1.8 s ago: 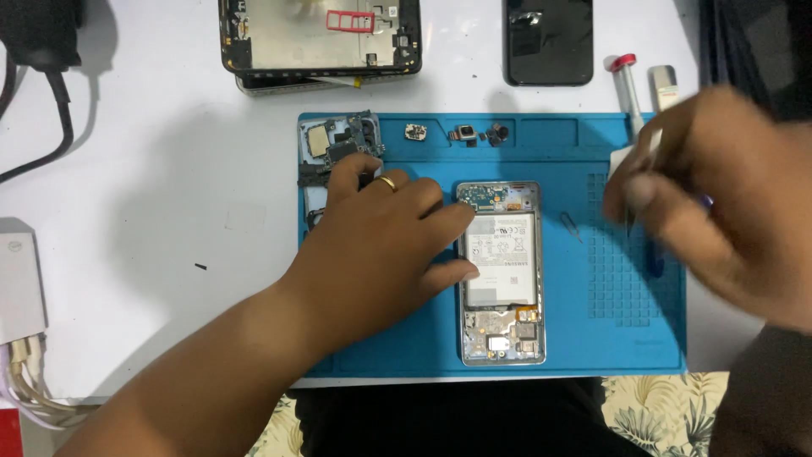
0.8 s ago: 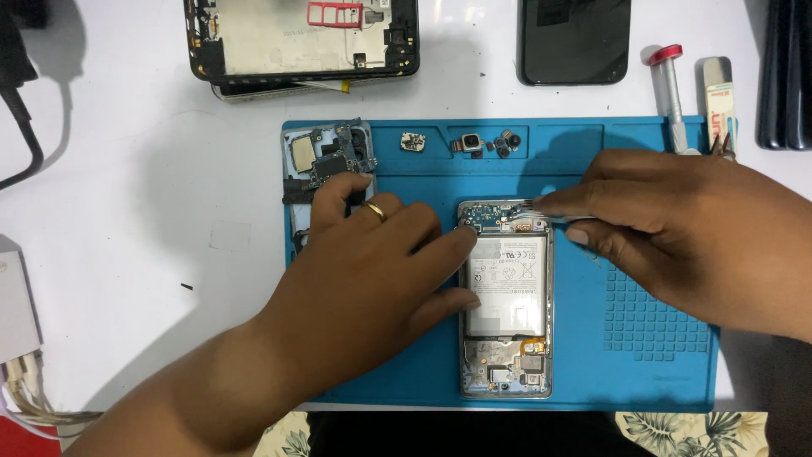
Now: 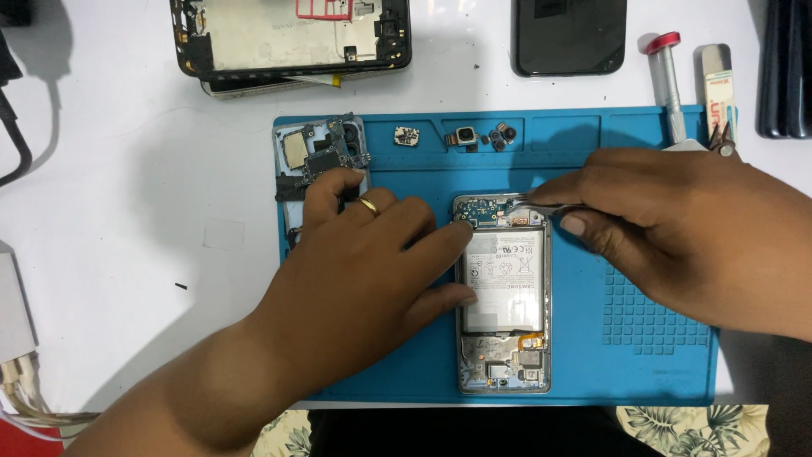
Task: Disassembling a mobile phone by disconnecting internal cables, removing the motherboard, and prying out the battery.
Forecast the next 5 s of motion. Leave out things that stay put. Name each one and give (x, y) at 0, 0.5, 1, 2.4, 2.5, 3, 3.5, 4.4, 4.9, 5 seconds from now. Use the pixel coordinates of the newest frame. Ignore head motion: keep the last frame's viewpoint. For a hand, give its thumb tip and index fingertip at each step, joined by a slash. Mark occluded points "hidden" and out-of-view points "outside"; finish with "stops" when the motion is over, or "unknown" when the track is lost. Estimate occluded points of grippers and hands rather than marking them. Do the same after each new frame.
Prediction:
curved metal tweezers: (556, 208) (560, 209) (553, 207) (547, 205) (548, 204) (551, 208) (565, 210) (539, 230) stops
right hand: (578, 226)/(533, 193) (578, 234)/(537, 196) (581, 232)/(532, 194) (579, 223)/(527, 194) (574, 221)/(528, 189) (575, 231)/(526, 196) (588, 237)/(561, 194) (576, 279)/(562, 226) (559, 267)/(551, 227) (560, 269)/(542, 223)

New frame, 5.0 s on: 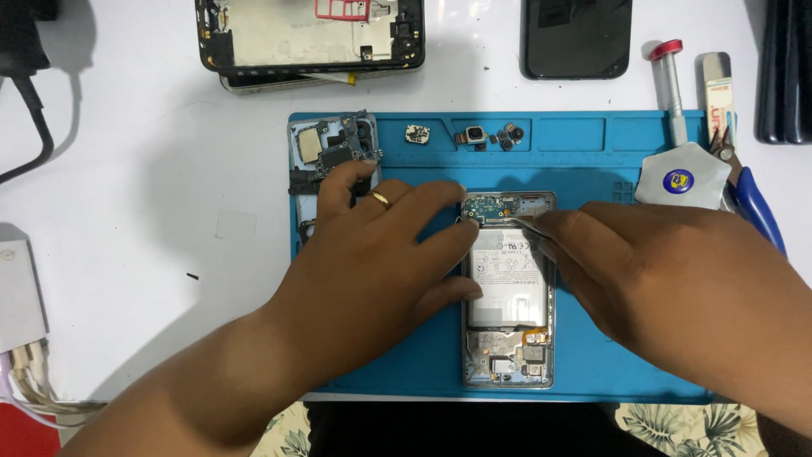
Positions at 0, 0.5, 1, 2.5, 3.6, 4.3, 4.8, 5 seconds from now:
curved metal tweezers: (538, 230) (536, 235) (534, 235) (535, 237) (560, 219) (562, 214) (529, 222) (530, 208)
left hand: (465, 286)/(462, 240) (466, 287)/(460, 246) (466, 288)/(460, 247) (465, 287)/(482, 238) (465, 290)/(483, 236) (466, 286)/(486, 229) (463, 284)/(481, 231) (463, 287)/(469, 244)
right hand: (562, 266)/(545, 221) (564, 274)/(542, 219) (569, 279)/(545, 229) (585, 279)/(554, 236) (584, 248)/(559, 199) (569, 243)/(568, 192) (534, 225)/(518, 213) (540, 222)/(536, 202)

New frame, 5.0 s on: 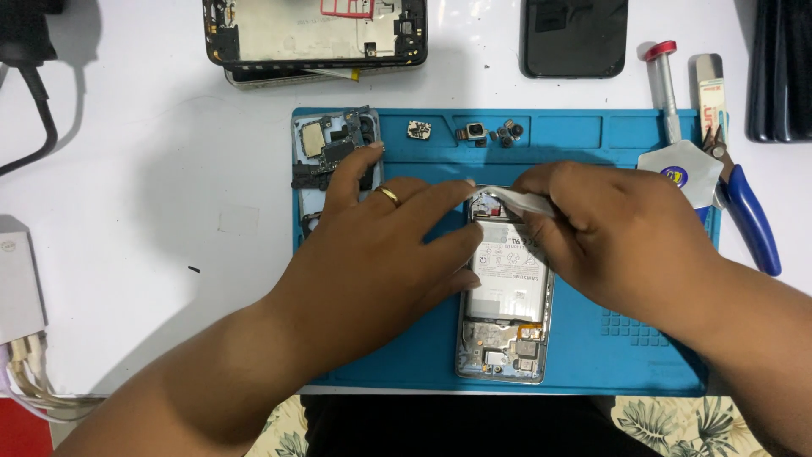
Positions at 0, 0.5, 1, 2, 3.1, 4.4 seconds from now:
curved metal tweezers: (529, 203) (568, 162) (575, 350) (534, 327) (548, 341) (551, 261)
small blue-green circuit board: (500, 189) (523, 167) (542, 272) (499, 260) (491, 283) (499, 272)
left hand: (464, 279)/(470, 236) (463, 278)/(468, 235) (478, 289)/(507, 266) (456, 264)/(465, 267) (465, 278)/(454, 298) (467, 262)/(459, 281)
right hand: (539, 216)/(535, 197) (554, 181)/(571, 167) (578, 278)/(568, 269) (544, 262)/(539, 265) (541, 291)/(523, 279) (521, 283)/(538, 265)

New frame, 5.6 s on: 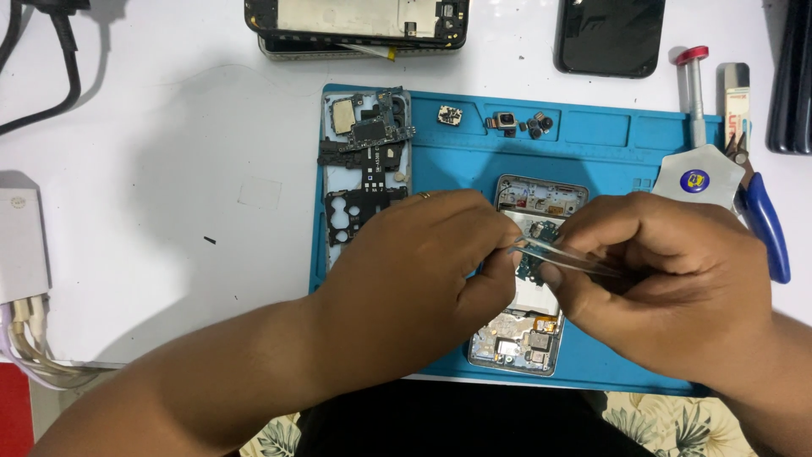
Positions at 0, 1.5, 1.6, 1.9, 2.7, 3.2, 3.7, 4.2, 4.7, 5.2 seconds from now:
curved metal tweezers: (568, 259) (585, 234) (588, 238) (588, 241) (562, 255) stops
left hand: (509, 260)/(503, 257) (487, 249)/(491, 255) (482, 228)/(480, 246) (520, 237)/(517, 239) (513, 255)/(514, 249) (504, 256)/(509, 256) (502, 259)/(511, 249) (502, 258)/(510, 250) (501, 257)/(510, 248) (495, 260)/(494, 258)
right hand: (544, 272)/(564, 263) (555, 259)/(575, 252) (558, 261)/(574, 251) (559, 260)/(574, 246) (551, 268)/(562, 261) (547, 273)/(548, 266) (549, 274)/(546, 264) (551, 269)/(551, 259) (545, 273)/(544, 269) (550, 272)/(554, 262)

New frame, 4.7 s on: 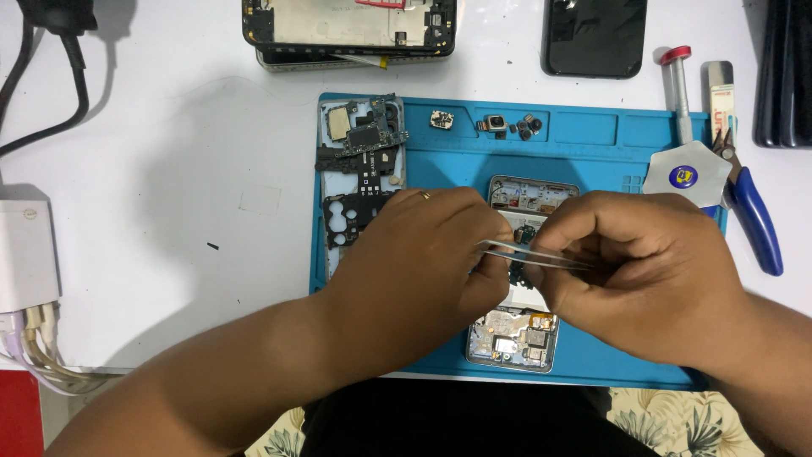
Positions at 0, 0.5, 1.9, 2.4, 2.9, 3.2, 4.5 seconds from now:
curved metal tweezers: (543, 256) (547, 255) (626, 153) (630, 144) (596, 161) (607, 141) (589, 193)
opened phone frame with white battery: (521, 277) (521, 277) (521, 277) (521, 277) (523, 276) (526, 276) (376, 250)
small blue-green circuit board: (523, 255) (527, 255) (381, 183) (373, 190) stops
left hand: (492, 255)/(500, 246) (484, 257)/(483, 255) (349, 193)/(370, 182) (525, 398)/(521, 294) (526, 386)/(522, 293) (530, 387)/(527, 297) (253, 178)/(263, 184)
right hand: (535, 269)/(534, 266) (540, 268)/(543, 259) (589, 167)/(620, 168) (609, 164)/(612, 185) (589, 183)/(559, 177) (580, 173)/(569, 196) (576, 226)/(536, 236)

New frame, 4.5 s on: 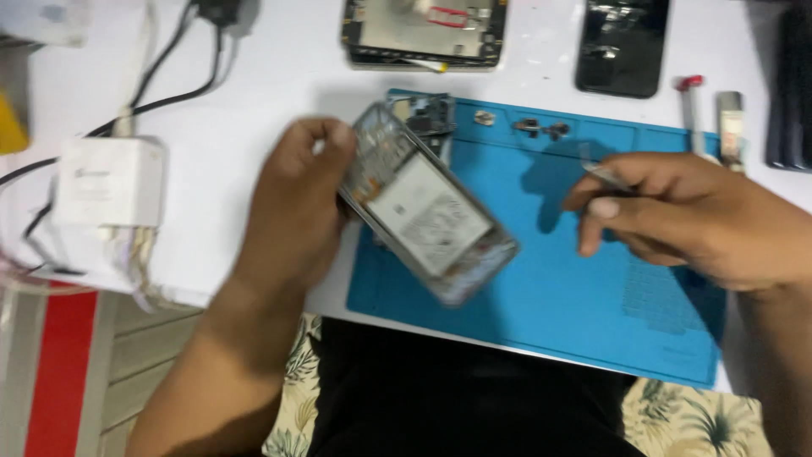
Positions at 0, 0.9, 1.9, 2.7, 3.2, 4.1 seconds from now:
curved metal tweezers: (609, 179) (607, 171) (724, 90) (708, 93) (704, 93) (702, 92)
opened phone frame with white battery: (425, 207) (332, 168) (336, 161) stops
left hand: (346, 128)/(349, 139) (339, 79)/(318, 90) (526, 136)/(513, 143) (504, 132)/(524, 143) (492, 130)/(530, 126) (389, 105)/(405, 92)
right hand: (596, 206)/(561, 216) (586, 196)/(559, 203) (684, 97)/(683, 110) (670, 103)/(655, 117) (663, 107)/(648, 122) (655, 106)/(644, 116)

